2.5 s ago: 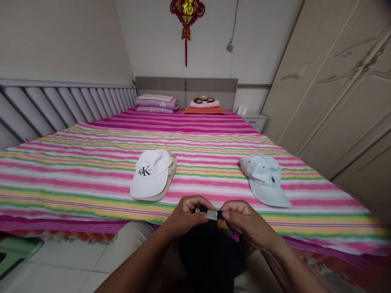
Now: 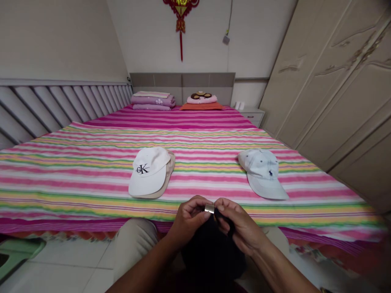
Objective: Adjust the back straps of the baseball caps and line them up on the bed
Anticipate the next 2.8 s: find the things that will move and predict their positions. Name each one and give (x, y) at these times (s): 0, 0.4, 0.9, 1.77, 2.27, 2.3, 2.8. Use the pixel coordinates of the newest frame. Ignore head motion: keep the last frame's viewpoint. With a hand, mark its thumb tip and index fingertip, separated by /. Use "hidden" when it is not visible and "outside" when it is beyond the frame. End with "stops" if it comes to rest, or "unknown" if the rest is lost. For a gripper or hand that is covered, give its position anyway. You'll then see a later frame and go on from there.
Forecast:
dark navy baseball cap: (212, 250) (210, 248) (209, 247) (209, 248) (209, 251) (209, 251) (205, 244)
left hand: (210, 213)/(213, 205) (208, 213)/(209, 206) (207, 214)/(209, 208) (209, 220)/(212, 212) (208, 217)/(209, 217) (208, 217)/(209, 217) (197, 208)/(196, 210)
right hand: (216, 206)/(218, 211) (214, 207)/(217, 209) (215, 203)/(215, 214) (213, 212)/(217, 218) (212, 215)/(218, 221) (212, 214)/(218, 221) (224, 240)/(214, 231)

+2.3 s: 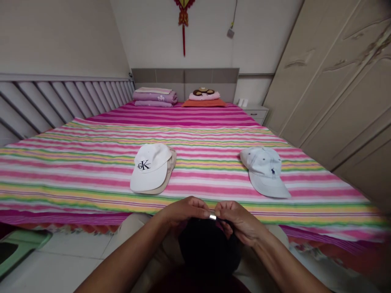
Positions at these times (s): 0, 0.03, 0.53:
left hand: (208, 214)/(209, 213) (208, 214)/(209, 214) (197, 204)/(197, 207)
right hand: (212, 212)/(219, 218) (212, 211)/(218, 217) (224, 236)/(214, 228)

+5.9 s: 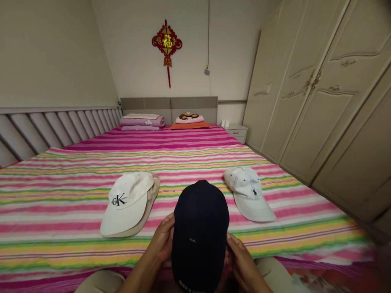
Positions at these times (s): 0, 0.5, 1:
dark navy baseball cap: (200, 234) (210, 199) (212, 191)
left hand: (183, 217)/(184, 213) (198, 191)/(197, 190) (200, 188)/(200, 188)

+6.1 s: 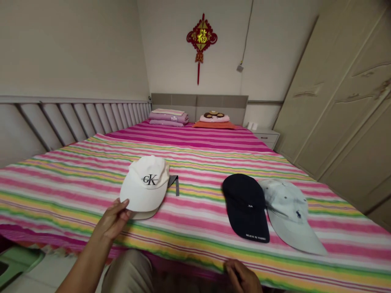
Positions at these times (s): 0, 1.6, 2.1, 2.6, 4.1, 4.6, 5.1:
white CK baseball cap: (145, 184) (218, 245) (222, 263) (224, 270) (214, 289) (211, 289) (210, 289)
left hand: (131, 201)/(128, 195) (176, 213)/(194, 214) (181, 229)/(189, 224) (192, 221)/(196, 217) (216, 225)/(212, 228) (212, 224)/(211, 219) (214, 229)/(214, 222)
right hand: (228, 266)/(226, 272) (250, 230)/(242, 231) (254, 241)/(247, 231) (278, 256)/(248, 252) (243, 232)/(247, 245) (232, 226)/(234, 235) (226, 231)/(229, 240)

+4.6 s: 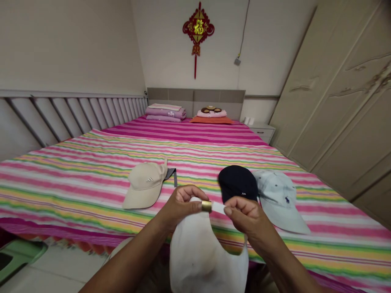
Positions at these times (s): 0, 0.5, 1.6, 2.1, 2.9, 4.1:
left hand: (206, 205)/(206, 201) (208, 209)/(208, 203) (213, 214)/(213, 204) (210, 210)/(209, 203) (207, 215)/(208, 207) (191, 190)/(186, 196)
right hand: (224, 206)/(226, 214) (219, 210)/(221, 218) (216, 206)/(221, 216) (215, 207)/(216, 214) (213, 212)/(216, 217) (221, 207)/(212, 218)

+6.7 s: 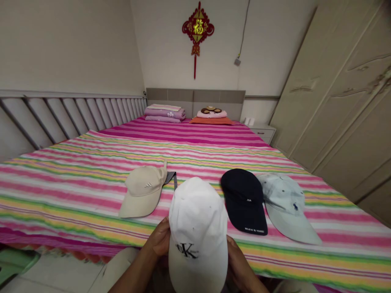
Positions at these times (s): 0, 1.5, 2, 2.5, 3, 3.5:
white CK baseball cap: (198, 233) (205, 193) stops
beige baseball cap: (142, 190) (142, 190) (142, 190) (136, 185) (124, 190) (144, 179)
left hand: (180, 220)/(183, 214) (187, 203)/(188, 196) (142, 218)/(143, 218) (133, 208)/(131, 206) (124, 209)/(124, 213) (151, 214)/(150, 210)
right hand: (219, 227)/(210, 232) (206, 231)/(208, 213) stops

